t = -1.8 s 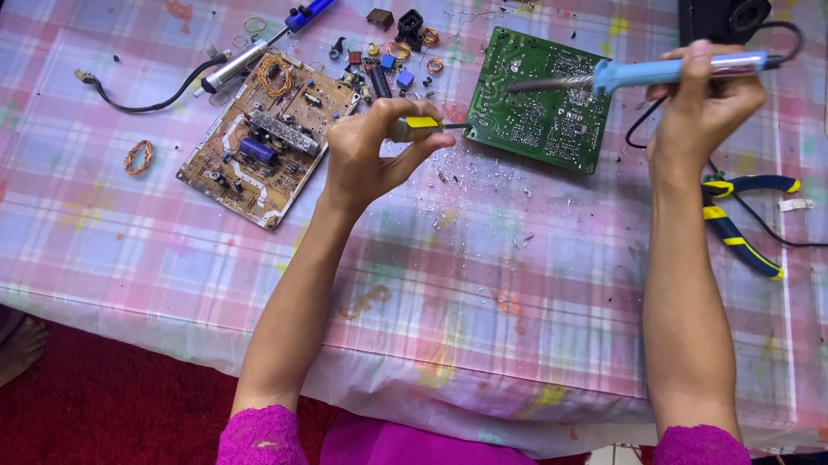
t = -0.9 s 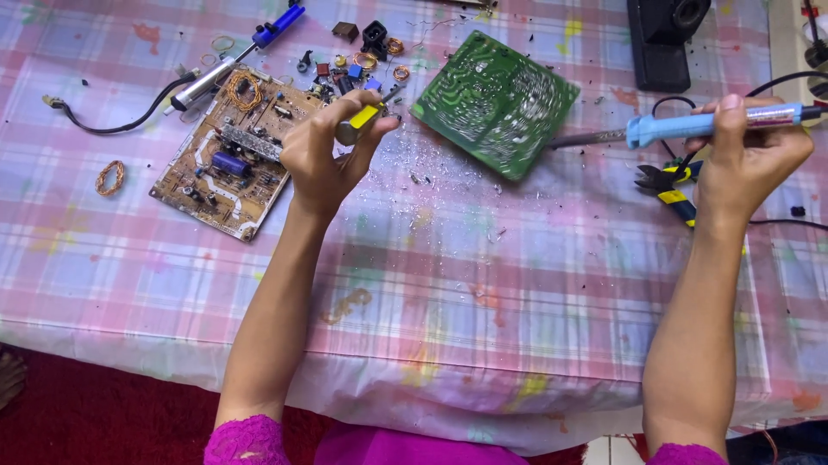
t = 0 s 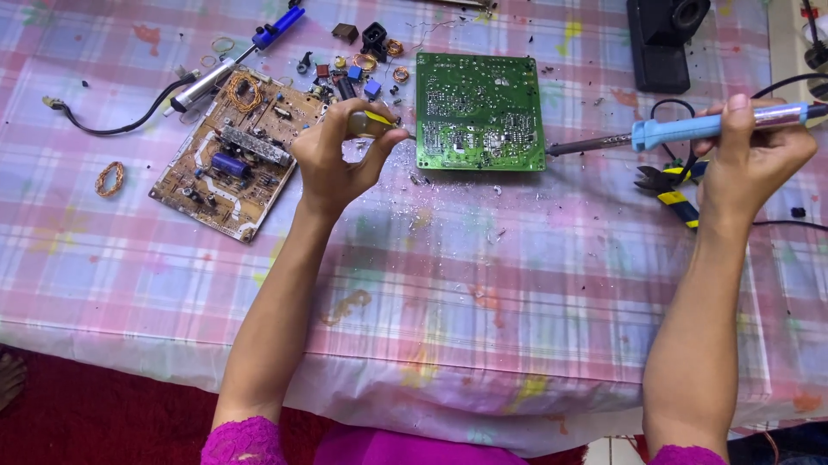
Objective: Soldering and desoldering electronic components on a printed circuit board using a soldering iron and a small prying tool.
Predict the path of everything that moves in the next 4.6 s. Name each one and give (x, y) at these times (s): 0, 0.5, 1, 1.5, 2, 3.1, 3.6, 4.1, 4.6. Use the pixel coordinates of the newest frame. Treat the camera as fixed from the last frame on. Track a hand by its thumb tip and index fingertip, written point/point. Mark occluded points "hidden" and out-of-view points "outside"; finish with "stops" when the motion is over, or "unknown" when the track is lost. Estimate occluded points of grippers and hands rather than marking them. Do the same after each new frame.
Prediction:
light blue soldering iron: (662, 133) (654, 133) (714, 111) (574, 90) (564, 108) (569, 89) (569, 106) stops
yellow-handled screwdriver: (376, 123) (371, 122) (339, 108) (389, 134) (398, 137) (402, 143) stops
green circuit board: (479, 112) (481, 130) (486, 163) stops
left hand: (406, 132)/(374, 109) (400, 128)/(371, 109) (362, 107)/(330, 93) (408, 140)/(382, 124) (416, 143)/(393, 129) (420, 146)/(399, 135) stops
right hand: (739, 93)/(724, 119) (725, 92)/(706, 120) (815, 95)/(778, 101) (617, 76)/(613, 82) (607, 100)/(600, 107) (608, 62)/(601, 81) (608, 88)/(602, 98) stops

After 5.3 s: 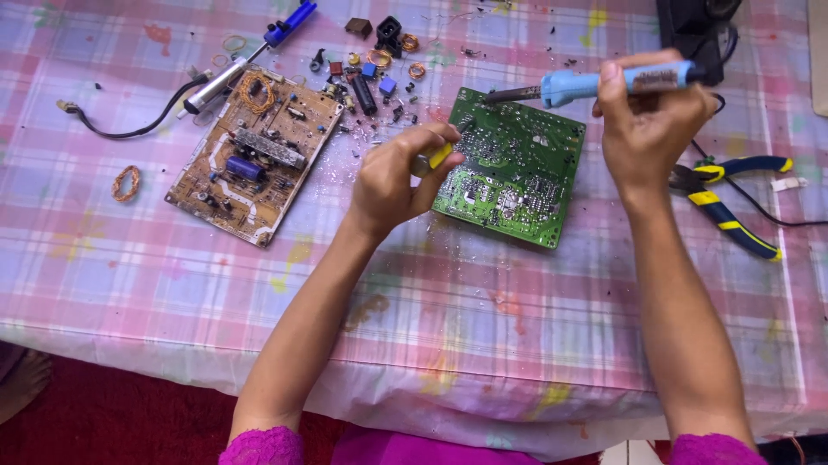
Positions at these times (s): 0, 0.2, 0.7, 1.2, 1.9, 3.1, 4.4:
light blue soldering iron: (572, 87) (563, 43) (533, 7) outside (585, 45) (603, 128) (576, 134)
yellow-handled screwdriver: (439, 156) (442, 158) (439, 158) (423, 143) (420, 143) (407, 138) (416, 146)
left hand: (460, 161)/(441, 143) (465, 164)/(446, 143) (462, 160)/(443, 142) (445, 145)/(421, 131) (440, 145)/(419, 130) (431, 137)/(410, 132) (437, 144)/(415, 137)
right hand: (611, 57)/(610, 72) outside/(595, 14) outside outside (607, 11)/(608, 18) (649, 125)/(638, 128) (618, 130)/(607, 132)

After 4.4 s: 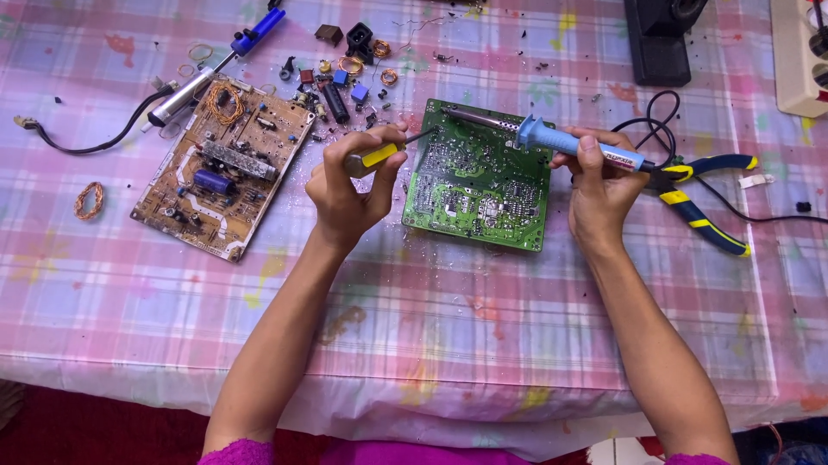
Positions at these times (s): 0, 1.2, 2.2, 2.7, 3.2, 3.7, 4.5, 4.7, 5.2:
light blue soldering iron: (546, 137) (525, 125) (524, 149) (539, 141) (537, 138) (538, 138) (521, 123) (512, 115) (527, 109)
yellow-handled screwdriver: (380, 155) (397, 166) (397, 165) (396, 164) (397, 163) (396, 165) (394, 162) (390, 161) (396, 166)
left hand: (403, 152)/(379, 146) (419, 167)/(397, 157) (417, 163)/(397, 157) (416, 162)/(396, 156) (416, 160)/(396, 156) (418, 161)/(397, 157) (415, 162)/(392, 157) (411, 162)/(390, 155) (419, 168)/(395, 153)
right hand: (586, 133)/(577, 135) (546, 123)/(548, 127) (542, 161)/(542, 155) (568, 143)/(561, 139) (564, 140)/(563, 134) (566, 140)/(565, 134) (536, 131)/(538, 122) (522, 126)/(526, 115) (548, 113)/(548, 110)

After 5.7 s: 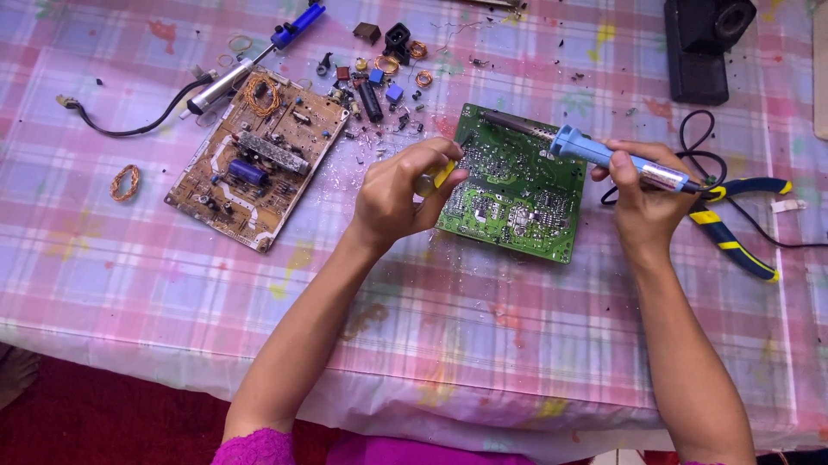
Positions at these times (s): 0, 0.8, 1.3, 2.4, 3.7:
light blue soldering iron: (581, 147) (570, 149) (564, 156) (557, 166) (555, 163)
right hand: (615, 148)/(611, 148) (604, 151)/(598, 150) (594, 162)/(591, 158) (572, 175)/(574, 173) (571, 170)/(573, 169)

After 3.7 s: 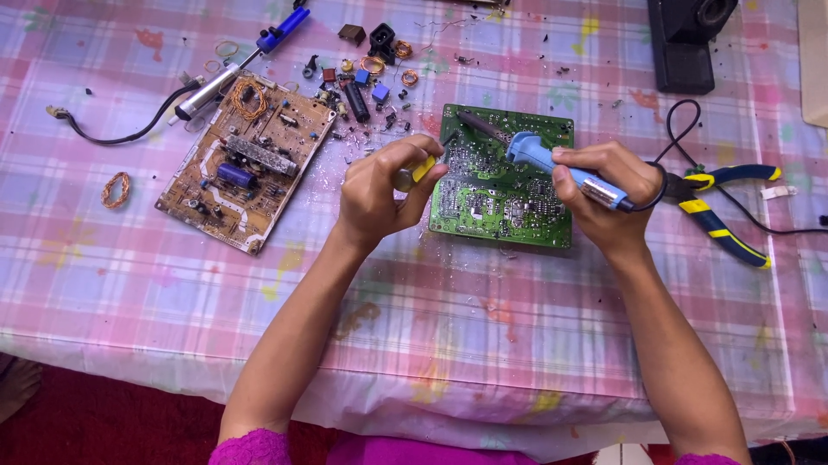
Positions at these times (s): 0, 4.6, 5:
light blue soldering iron: (537, 155) hidden (476, 37)

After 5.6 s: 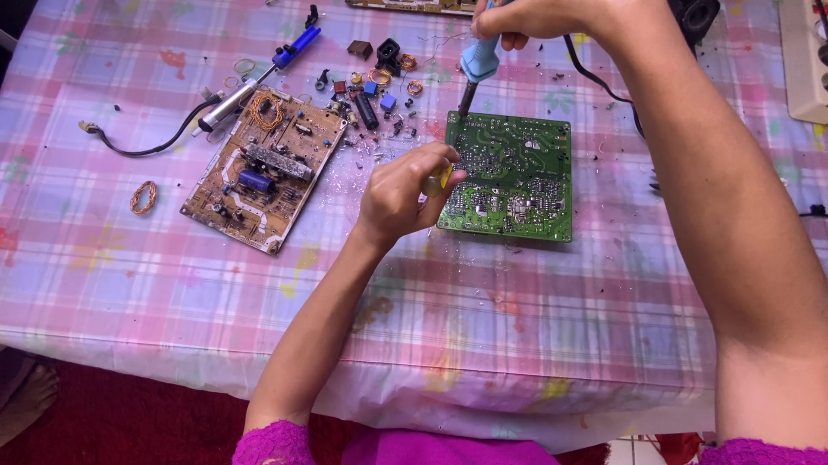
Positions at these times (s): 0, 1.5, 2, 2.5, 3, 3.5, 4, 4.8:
light blue soldering iron: (484, 49) (556, 138) (552, 139) (550, 143) (552, 143) (542, 152) stops
right hand: (479, 27)/(491, 40) (585, 131)/(581, 132) (581, 133)/(577, 134) (575, 139)/(574, 140) (581, 132)/(577, 141) (564, 149)/(564, 155) (559, 149)/(559, 154) (555, 149)/(554, 156)

